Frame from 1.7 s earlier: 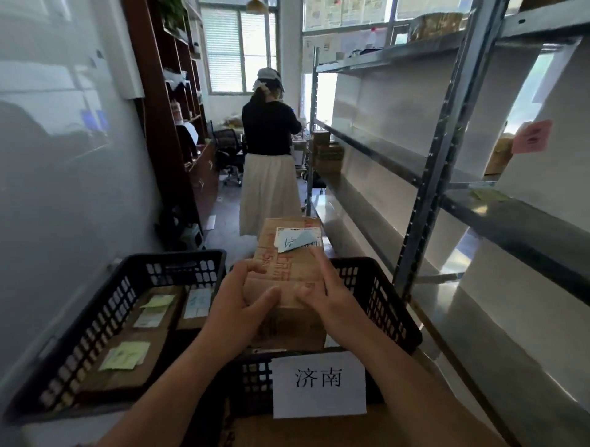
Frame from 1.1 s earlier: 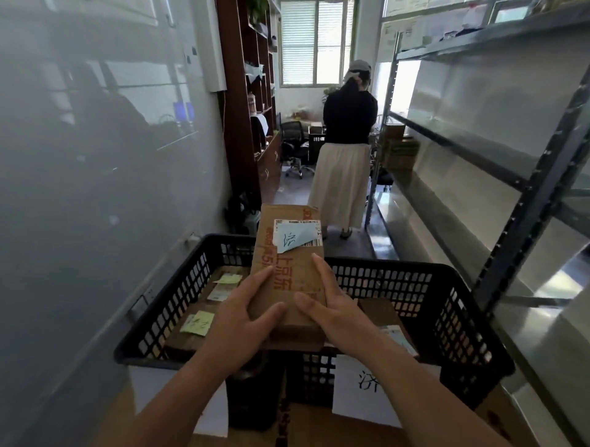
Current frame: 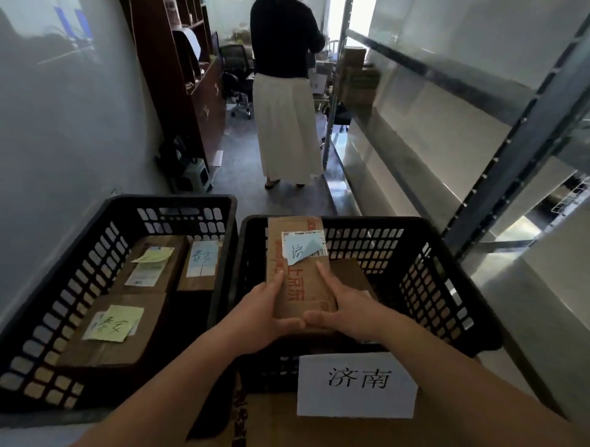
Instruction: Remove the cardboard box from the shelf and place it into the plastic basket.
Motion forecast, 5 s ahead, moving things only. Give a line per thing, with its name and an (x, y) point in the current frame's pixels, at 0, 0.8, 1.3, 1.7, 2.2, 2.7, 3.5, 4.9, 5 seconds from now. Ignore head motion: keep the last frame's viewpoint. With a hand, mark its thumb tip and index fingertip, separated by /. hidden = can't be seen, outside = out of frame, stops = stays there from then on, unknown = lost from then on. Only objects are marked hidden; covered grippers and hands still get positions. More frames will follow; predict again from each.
long cardboard box with red print: (299, 272) (281, 281) (282, 287) (282, 296) stops
left hand: (306, 325)/(281, 266) (287, 333)/(266, 266) (278, 315)/(277, 244) (332, 326)/(317, 235) (437, 329)/(435, 227) outside unknown
right hand: (299, 317)/(318, 256) (289, 335)/(302, 264) (320, 316)/(326, 245) (392, 323)/(380, 230) (499, 334)/(525, 245) outside unknown

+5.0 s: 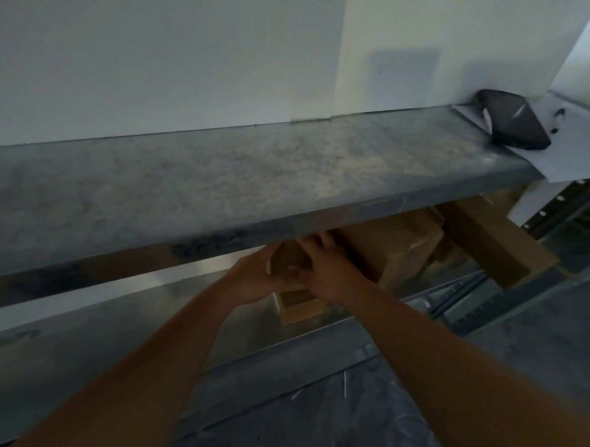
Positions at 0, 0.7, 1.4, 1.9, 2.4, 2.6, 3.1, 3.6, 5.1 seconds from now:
small cardboard box with yellow 泰安 note: (291, 262) (272, 294) outside outside hidden hidden hidden hidden hidden
left hand: (296, 280)/(285, 238) (266, 317)/(251, 278) outside/(174, 375) outside unknown
right hand: (286, 266)/(294, 229) (267, 318)/(268, 266) (235, 393)/(224, 326) outside outside unknown

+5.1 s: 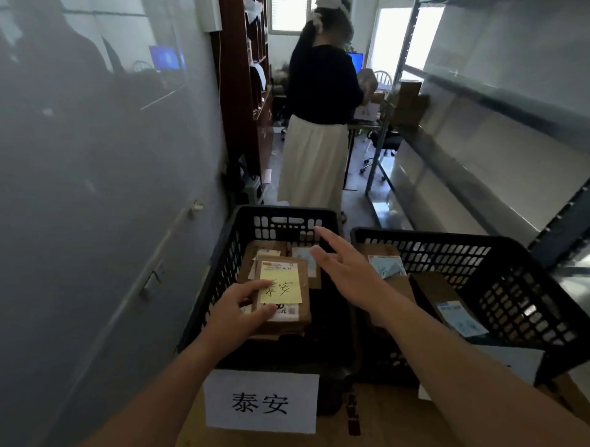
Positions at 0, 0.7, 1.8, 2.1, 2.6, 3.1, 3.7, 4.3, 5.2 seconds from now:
small cardboard box with yellow 泰安 note: (281, 293) (318, 293) (314, 312) (304, 316) (304, 316) (304, 316) hidden hidden hidden
left hand: (273, 306)/(272, 281) (314, 300)/(312, 284) (306, 332)/(303, 312) (301, 322)/(293, 272) (286, 285)/(285, 227) (394, 305)/(410, 233) outside unknown
right hand: (313, 247)/(315, 225) (308, 261)/(316, 227) (318, 264)/(317, 235) (311, 271)/(312, 233) (327, 268)/(342, 217) (451, 311)/(488, 252) outside unknown

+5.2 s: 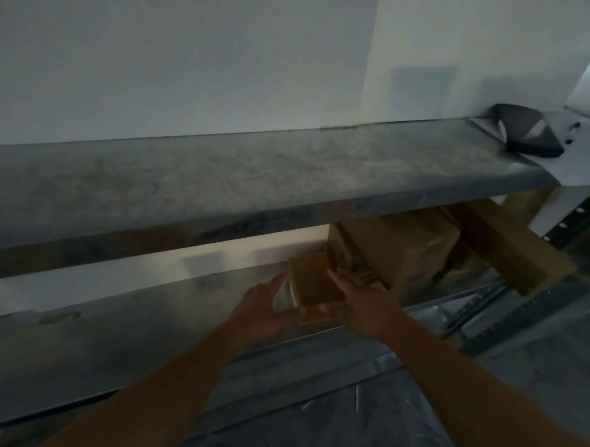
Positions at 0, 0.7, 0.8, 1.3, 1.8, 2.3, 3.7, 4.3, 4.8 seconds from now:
small cardboard box with yellow 济南 note: (313, 286) (300, 303) (293, 310) (265, 328) (214, 318) (175, 372) outside hidden hidden
left hand: (306, 309)/(285, 268) (302, 313)/(295, 291) (295, 322)/(286, 296) (279, 360)/(233, 292) (195, 334)/(178, 320) (156, 418)/(126, 374) outside unknown
right hand: (319, 303)/(328, 267) (308, 313)/(309, 278) (300, 320)/(303, 280) (272, 357)/(280, 277) (211, 338)/(221, 282) (169, 417)/(164, 352) outside unknown

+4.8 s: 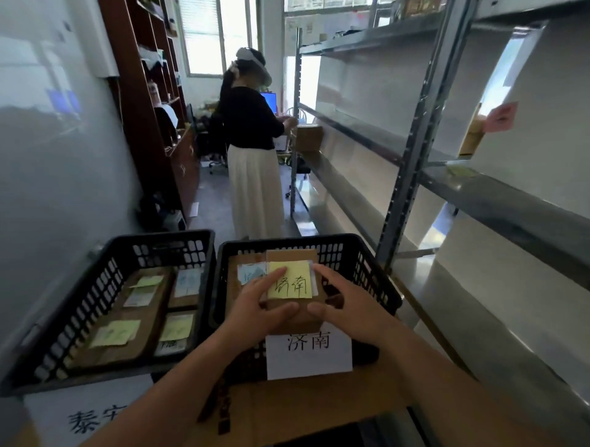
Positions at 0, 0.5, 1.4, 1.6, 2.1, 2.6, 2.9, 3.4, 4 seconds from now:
small cardboard box with yellow 济南 note: (294, 288) (278, 265) (293, 272) (294, 270) (290, 267) (287, 268) (287, 268) (287, 268) hidden
left hand: (294, 305)/(285, 266) (281, 270)/(271, 245) (296, 274)/(286, 260) (300, 272)/(291, 253) (310, 284)/(301, 255) (310, 269)/(293, 227) (297, 277)/(295, 227) (363, 339)/(382, 270) outside
right hand: (308, 303)/(314, 259) (323, 261)/(329, 232) (322, 258)/(321, 236) (321, 259)/(320, 238) (325, 261)/(323, 236) (332, 263)/(329, 224) (337, 276)/(344, 227) (425, 362)/(461, 294) outside

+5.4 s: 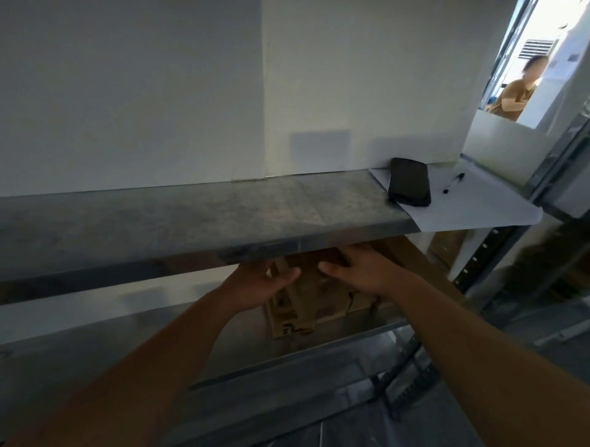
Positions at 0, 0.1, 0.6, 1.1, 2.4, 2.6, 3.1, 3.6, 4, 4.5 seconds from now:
long taped cardboard box with blue note: (315, 281) (320, 277) (341, 285) (304, 332) outside outside hidden hidden hidden hidden
left hand: (300, 267)/(284, 245) (308, 261)/(293, 244) (319, 287)/(296, 252) (275, 326)/(257, 296) outside outside outside outside unknown
right hand: (317, 262)/(322, 233) (317, 260)/(320, 234) (314, 290)/(312, 241) (279, 359)/(275, 273) outside outside outside outside unknown

